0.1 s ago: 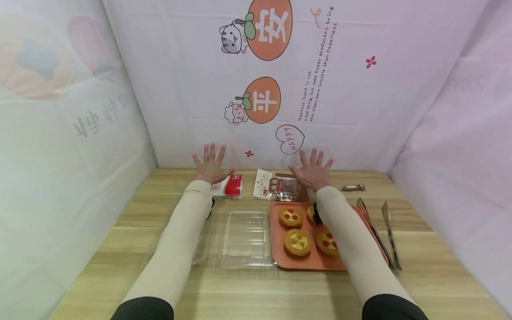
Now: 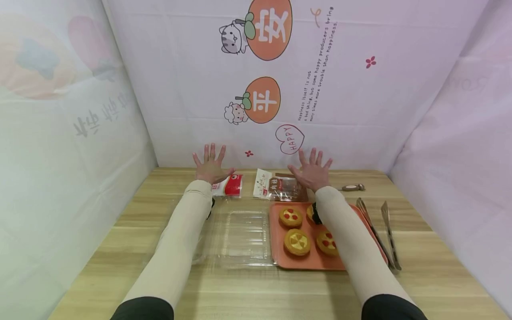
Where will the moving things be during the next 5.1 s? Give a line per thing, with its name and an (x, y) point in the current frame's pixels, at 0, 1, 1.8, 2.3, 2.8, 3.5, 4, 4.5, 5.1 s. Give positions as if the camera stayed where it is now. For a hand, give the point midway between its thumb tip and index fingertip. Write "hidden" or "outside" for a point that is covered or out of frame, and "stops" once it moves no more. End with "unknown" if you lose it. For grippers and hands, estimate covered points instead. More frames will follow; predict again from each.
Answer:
metal tongs: (384, 235) (384, 235) (383, 232) (377, 227) (368, 239) (361, 243) (359, 243) (351, 218) (284, 218)
tart with red topping: (327, 242) (327, 242) (327, 242) (327, 242) (327, 242) (331, 242) (332, 242) (325, 219) (261, 224)
left hand: (235, 158) (245, 197) (242, 200) stops
right hand: (300, 158) (388, 220) (388, 231) (384, 230) (384, 244) (375, 248) (374, 244) (366, 219) (300, 213)

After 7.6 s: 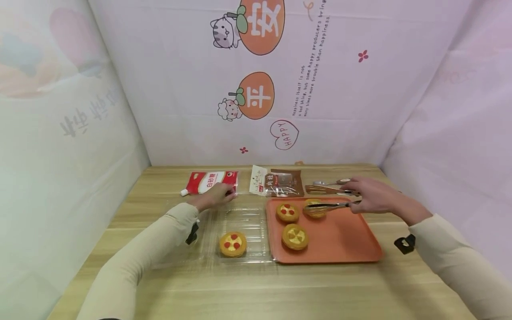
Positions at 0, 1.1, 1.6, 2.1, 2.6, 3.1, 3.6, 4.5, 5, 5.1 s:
metal tongs: (335, 197) (342, 209) (340, 209) (332, 198) (304, 199) (280, 212) (273, 214) (269, 221) (269, 217) (270, 214)
tart with yellow topping: (314, 209) (314, 209) (314, 207) (306, 197) (275, 201) (255, 217) (252, 224) (252, 230) stops
right hand: (349, 199) (355, 212) (353, 211) (345, 200) (319, 199) (294, 208) (288, 214) (286, 215) stops

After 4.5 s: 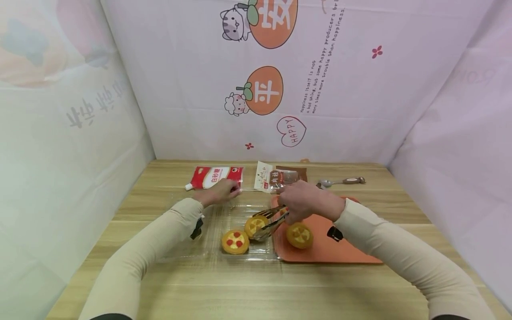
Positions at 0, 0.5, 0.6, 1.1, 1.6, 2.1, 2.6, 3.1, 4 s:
metal tongs: (274, 220) (275, 216) (276, 212) (297, 197) (327, 212) (334, 229) (329, 233) (327, 232) (307, 206)
tart with yellow topping: (299, 236) (299, 236) (299, 236) (299, 236) (299, 236) (299, 236) (299, 236) (299, 236) (281, 209)
right hand: (292, 214) (291, 213) (291, 211) (312, 196) (344, 209) (350, 227) (341, 231) (339, 231) (323, 204)

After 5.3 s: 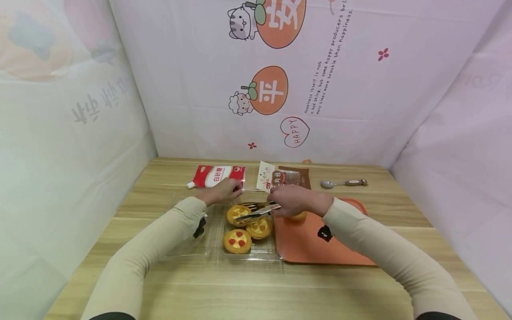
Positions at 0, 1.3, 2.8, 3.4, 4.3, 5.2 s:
metal tongs: (262, 210) (259, 210) (294, 193) (334, 209) (321, 211) (329, 195)
tart with red topping: (296, 214) (296, 214) (296, 214) (296, 214) (298, 211) (305, 193)
right hand: (276, 209) (276, 209) (310, 194) (348, 211) (335, 214) (345, 198)

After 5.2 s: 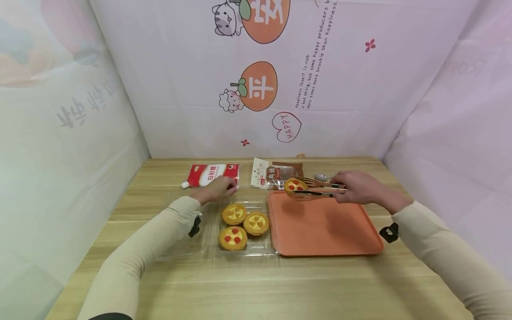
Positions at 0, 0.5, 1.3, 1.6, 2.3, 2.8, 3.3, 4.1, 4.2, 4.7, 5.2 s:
metal tongs: (322, 188) (300, 184) (275, 192) (272, 193) (270, 195) (268, 196) (267, 195) (303, 167) (316, 166) (356, 183) (370, 198)
tart with red topping: (296, 188) (275, 185) (254, 198) (253, 200) stops
right hand: (337, 191) (315, 186) (289, 194) (287, 195) (283, 196) (282, 198) (285, 197) (319, 172) (330, 172) (370, 191) (380, 209)

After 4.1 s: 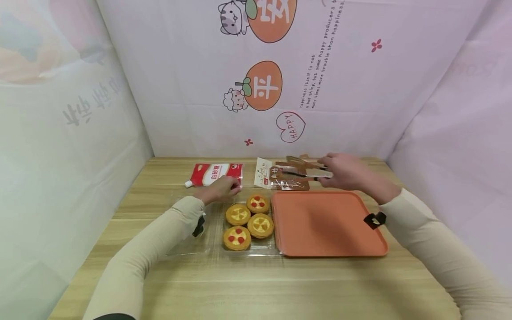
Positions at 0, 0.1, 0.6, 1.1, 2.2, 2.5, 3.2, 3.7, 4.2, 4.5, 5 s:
metal tongs: (309, 168) (322, 167) (361, 185) (375, 200) (381, 214) stops
clear plastic clamshell box: (218, 224) (217, 224) (217, 224) (217, 223) (218, 223) (217, 223) (217, 223) (217, 223) (219, 216) (236, 214) (247, 218)
left hand: (244, 192) (244, 192) (244, 192) (244, 192) (244, 192) (244, 187) (177, 192) (179, 201) (179, 170) (222, 184) (242, 198)
right hand: (324, 173) (335, 173) (374, 192) (385, 210) (384, 212) (361, 195) (292, 203) (284, 211) stops

